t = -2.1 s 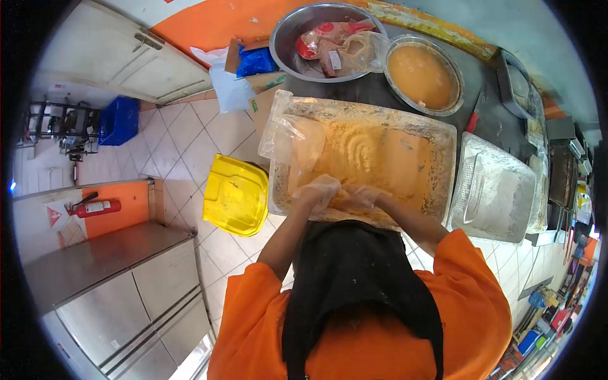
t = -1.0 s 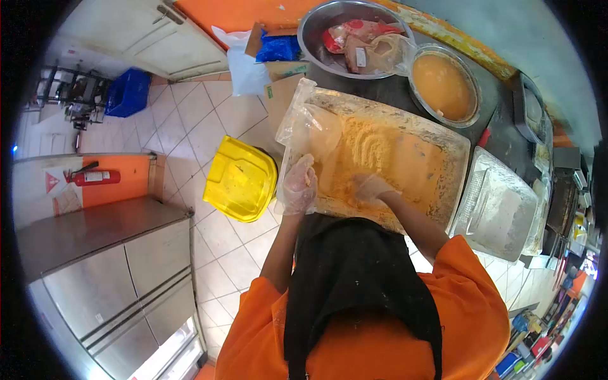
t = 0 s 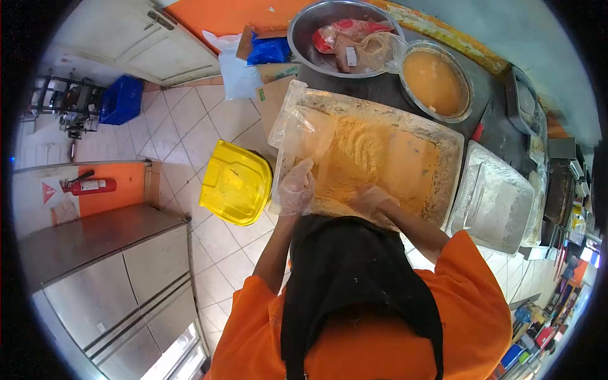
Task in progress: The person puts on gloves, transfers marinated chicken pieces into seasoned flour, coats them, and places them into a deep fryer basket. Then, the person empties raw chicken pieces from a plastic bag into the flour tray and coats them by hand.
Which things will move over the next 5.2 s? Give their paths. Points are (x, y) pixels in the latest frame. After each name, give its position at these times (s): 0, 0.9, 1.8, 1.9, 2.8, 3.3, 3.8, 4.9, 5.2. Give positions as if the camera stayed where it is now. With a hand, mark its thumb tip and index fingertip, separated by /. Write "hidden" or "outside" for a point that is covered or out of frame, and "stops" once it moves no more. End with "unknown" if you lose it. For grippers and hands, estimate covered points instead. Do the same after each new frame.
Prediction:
right hand: (350, 204)/(356, 193) (360, 196)/(362, 187) (347, 194)/(347, 188) (348, 189)/(350, 185) (343, 168)/(349, 163) (356, 169)/(362, 161) (362, 149)/(365, 142) (475, 90)/(478, 90) (470, 96)/(471, 93)

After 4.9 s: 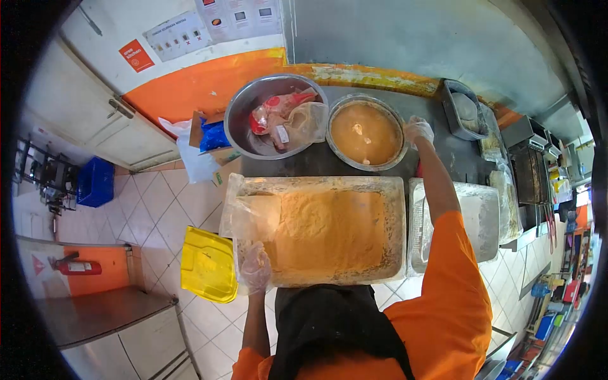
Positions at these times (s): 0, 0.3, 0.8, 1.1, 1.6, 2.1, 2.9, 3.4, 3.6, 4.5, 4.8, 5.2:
round metal colander: (366, 133) (365, 133) (365, 132) (370, 131) (368, 130) (398, 110) (390, 129) (437, 66) (457, 51) (313, 230) (300, 264) (306, 273)
batch of marinated chicken pieces: hidden hidden (363, 137) (367, 135) (365, 130) (384, 110) (378, 121) (414, 67) (428, 48) (331, 217) (319, 256) (315, 257)
left hand: (263, 254)/(260, 247) (262, 255)/(259, 247) (262, 254)/(260, 247) (263, 253)/(260, 247) (263, 255)/(261, 251) (262, 257)/(259, 253) (264, 257)/(263, 254) (264, 258)/(262, 255) (266, 256)/(264, 253) (269, 261)/(266, 254) (266, 264)/(268, 256) (273, 261)/(271, 254)
right hand: (405, 126)/(409, 125) (400, 135)/(402, 131) (402, 130)/(402, 128) (409, 130)/(410, 132) (392, 154)/(395, 147) (420, 135)/(417, 136) (403, 143)/(400, 142) (467, 98)/(469, 92) (482, 102)/(478, 97) (361, 229)/(333, 200) (348, 281)/(316, 263) (356, 294)/(328, 291)

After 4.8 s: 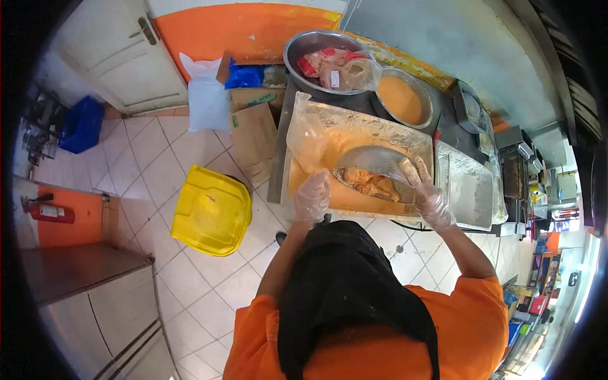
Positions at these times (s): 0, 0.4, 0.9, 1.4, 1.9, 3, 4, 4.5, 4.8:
round metal colander: (378, 173) (384, 181) (390, 175) (439, 108) (414, 101) (403, 99) stops
batch of marinated chicken pieces: (371, 184) (366, 187) (360, 191) stops
clear plastic bag: (306, 136) (306, 136) (306, 136) (306, 136) (305, 133) (367, 152) (370, 163) (372, 157) (374, 155)
left hand: (320, 185)/(323, 179) (324, 186)/(324, 178) (324, 183)/(325, 173) (324, 181)/(321, 174) (314, 163)/(309, 153) (333, 164)/(323, 150) (376, 147)/(369, 140) (395, 152)/(393, 141) (395, 151)/(394, 137)
right hand: (422, 190)/(405, 164) (427, 203)/(417, 189) (430, 200)/(423, 186) (463, 138)/(478, 118) (434, 109)/(437, 108) (406, 142)/(402, 133) (405, 174)/(403, 170) (401, 175)/(399, 166) (402, 173)/(400, 165)

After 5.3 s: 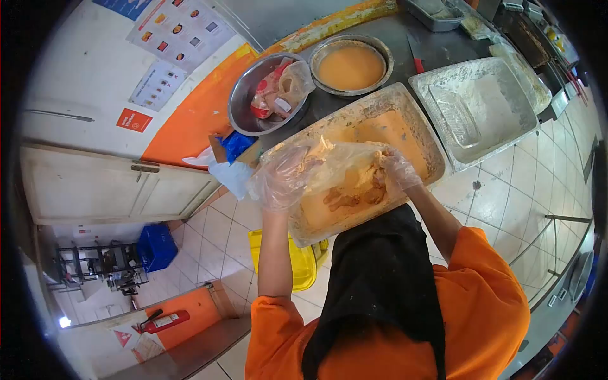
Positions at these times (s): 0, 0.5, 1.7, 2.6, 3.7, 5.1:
batch of marinated chicken pieces: (356, 194) (356, 194) (356, 194) (356, 194) (367, 183) (358, 178)
clear plastic bag: (329, 164) (323, 161) (306, 165) (286, 178) (280, 191) (280, 191)
left hand: (317, 164)/(308, 151) (301, 161)/(289, 154) (286, 196)/(284, 193) (327, 179)/(336, 173) (345, 189)/(338, 174) (335, 176)/(328, 165)
right hand: (373, 159)/(368, 155) (363, 156)/(360, 153) (314, 136)/(321, 135) (262, 164)/(263, 162) (359, 171)/(361, 167) (360, 158)/(359, 152)

